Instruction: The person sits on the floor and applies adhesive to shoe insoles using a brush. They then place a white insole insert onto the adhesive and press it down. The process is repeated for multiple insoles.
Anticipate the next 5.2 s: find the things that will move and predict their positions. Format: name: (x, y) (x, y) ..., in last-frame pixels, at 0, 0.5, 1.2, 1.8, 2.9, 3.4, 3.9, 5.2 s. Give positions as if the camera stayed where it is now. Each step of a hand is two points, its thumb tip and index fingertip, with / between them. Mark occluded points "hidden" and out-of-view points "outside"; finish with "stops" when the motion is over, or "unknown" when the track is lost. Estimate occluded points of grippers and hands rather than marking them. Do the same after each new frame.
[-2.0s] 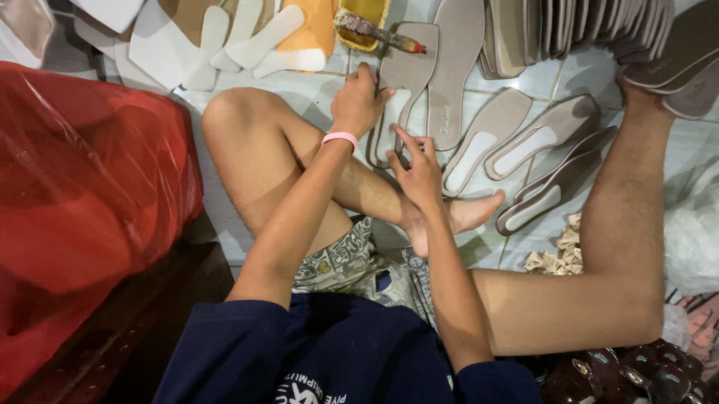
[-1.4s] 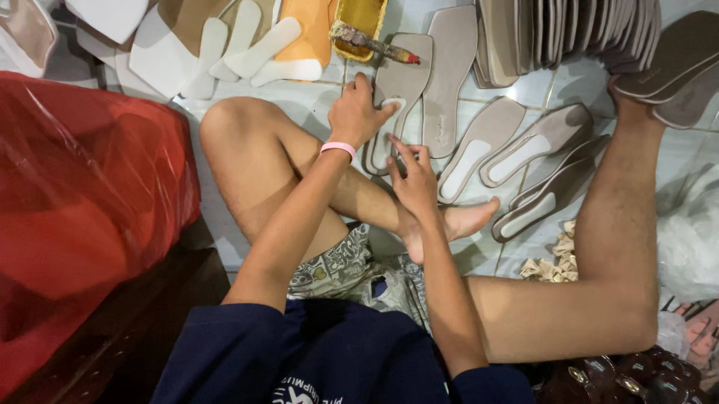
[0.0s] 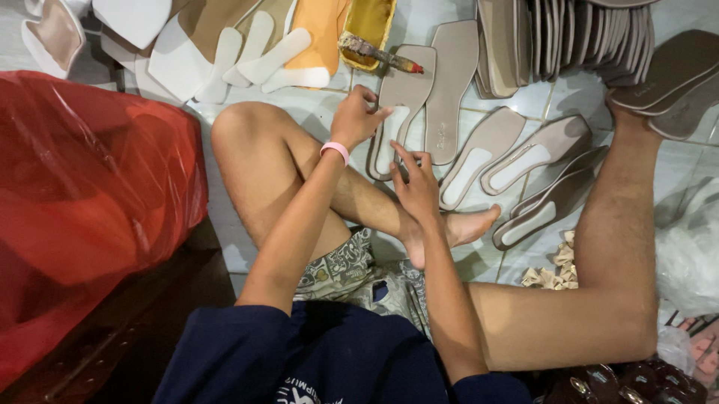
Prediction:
taupe insole with white insert: (399, 110) (399, 111) (398, 109) (397, 112) (399, 109) (400, 112) (395, 107) (378, 104)
left hand: (391, 109)/(370, 100) (390, 111)/(369, 100) (380, 103)/(368, 102) (390, 117)/(370, 107) (392, 108)/(371, 102) (394, 105)/(375, 101) (397, 110)/(371, 96) (410, 140)/(371, 90)
right hand: (391, 165)/(393, 142) (390, 166)/(392, 144) (393, 163)/(399, 137) (387, 166)/(395, 140) (396, 182)/(409, 161) (639, 40)/(661, 25) (641, 34)/(650, 29) (425, 186)/(424, 174)

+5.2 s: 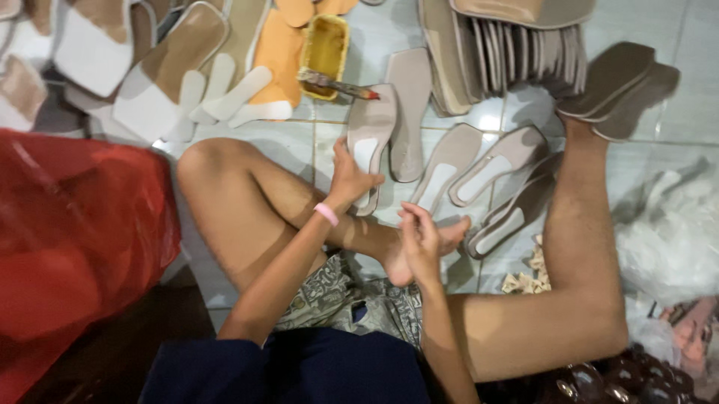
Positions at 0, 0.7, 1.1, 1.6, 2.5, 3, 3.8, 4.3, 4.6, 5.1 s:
taupe insole with white insert: (366, 146) (447, 202) (450, 205) (464, 211) (457, 210) (455, 212) (530, 195) (537, 190) (534, 187) (538, 184)
plain taupe insole with logo: (409, 112) (409, 112) (409, 112) (409, 112) (409, 112) (409, 112) (409, 112) (409, 112) (409, 112) (432, 126)
left hand: (402, 178)/(358, 133) (424, 204)/(419, 196) (429, 208)/(424, 199) (447, 214)/(444, 206) (450, 213)/(444, 205) (448, 215)/(441, 207) (424, 192)/(426, 184) (455, 238)/(469, 208) (454, 238)/(468, 210) (400, 209)/(398, 194)
right hand: (422, 222)/(419, 210) (411, 254)/(418, 234) (412, 247)/(415, 233) (415, 251)/(417, 236) (413, 251)/(415, 237) (421, 247)/(423, 231) (494, 220)/(496, 214) (508, 210)/(534, 205) (510, 209)/(536, 203) (412, 185)/(443, 153)

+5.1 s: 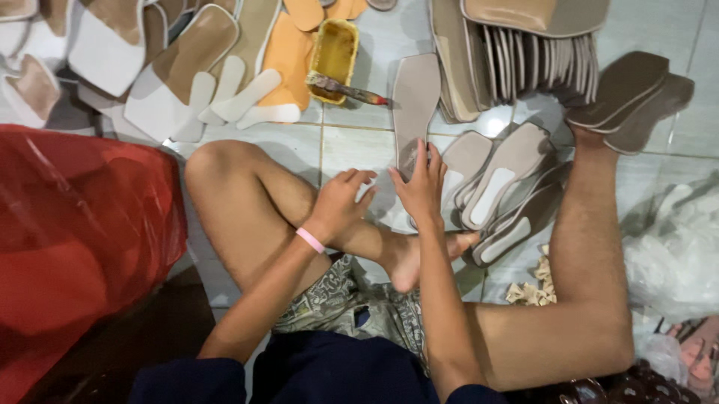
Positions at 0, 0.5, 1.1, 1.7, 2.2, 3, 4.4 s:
plain taupe insole with logo: (413, 117) (382, 123) (370, 132) stops
red-tipped glue brush: (349, 91) (349, 91) (345, 94) (389, 52) (333, 50) (340, 61) (358, 103)
left hand: (375, 192)/(374, 178) (364, 175)/(359, 141) (351, 116)/(310, 89) (356, 121)/(316, 92) (361, 124)/(320, 99) stops
right hand: (391, 172)/(420, 141) (388, 122)/(398, 112) (383, 95)/(376, 96) (421, 55)/(419, 42) (348, 49)/(347, 36) (359, 71)/(356, 58) (389, 119)/(370, 115)

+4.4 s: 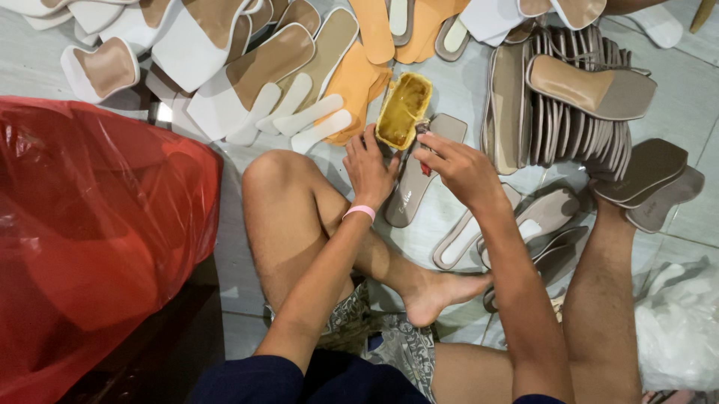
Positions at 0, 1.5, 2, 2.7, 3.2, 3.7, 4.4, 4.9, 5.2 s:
red-tipped glue brush: (425, 148) (406, 124) (437, 123) (544, 103) (473, 193) (455, 186) (457, 177) (448, 173) (443, 173)
left hand: (398, 157)/(372, 125) (400, 158)/(374, 129) (402, 156)/(373, 128) (404, 154)/(373, 126) (388, 219)/(396, 169) (386, 219)/(412, 162) stops
right hand: (437, 161)/(422, 155) (405, 127)/(408, 113) (438, 126)/(444, 112) (547, 115)/(569, 102) (475, 196)/(485, 187) (453, 189)/(460, 180) (456, 180)/(465, 172) (446, 174)/(454, 166) (443, 176)/(451, 166)

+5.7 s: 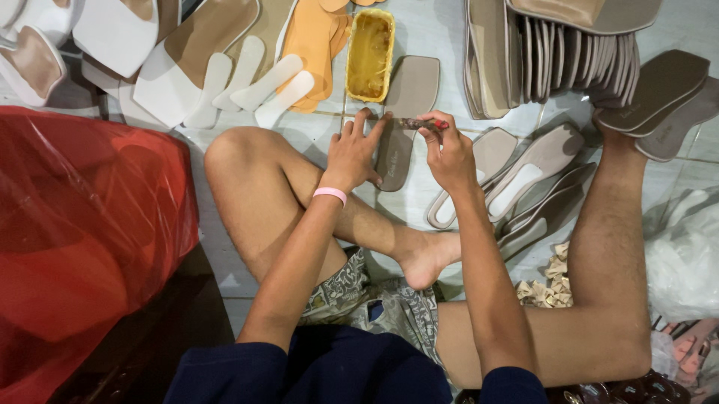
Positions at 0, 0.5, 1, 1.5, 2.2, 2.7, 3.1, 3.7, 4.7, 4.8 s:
red-tipped glue brush: (421, 123) (412, 119) (406, 133) (401, 175) (413, 142) (431, 111) (407, 139) (399, 186) (405, 173) (404, 161)
left hand: (375, 185)/(389, 112) (374, 185)/(388, 113) (372, 182)/(383, 111) (362, 158)/(384, 111) (371, 174)/(383, 111) (375, 184)/(382, 117) (369, 177)/(383, 115) (369, 177)/(383, 113) (361, 161)/(383, 111) (364, 155)/(384, 109)
right hand: (421, 127)/(428, 114) (416, 126)/(422, 111) (411, 137)/(410, 124) (409, 180)/(407, 166) (410, 145)/(416, 132) (429, 115)/(436, 102) (410, 142)/(410, 129) (409, 195)/(407, 181) (405, 179)/(406, 167) (403, 169)/(404, 157)

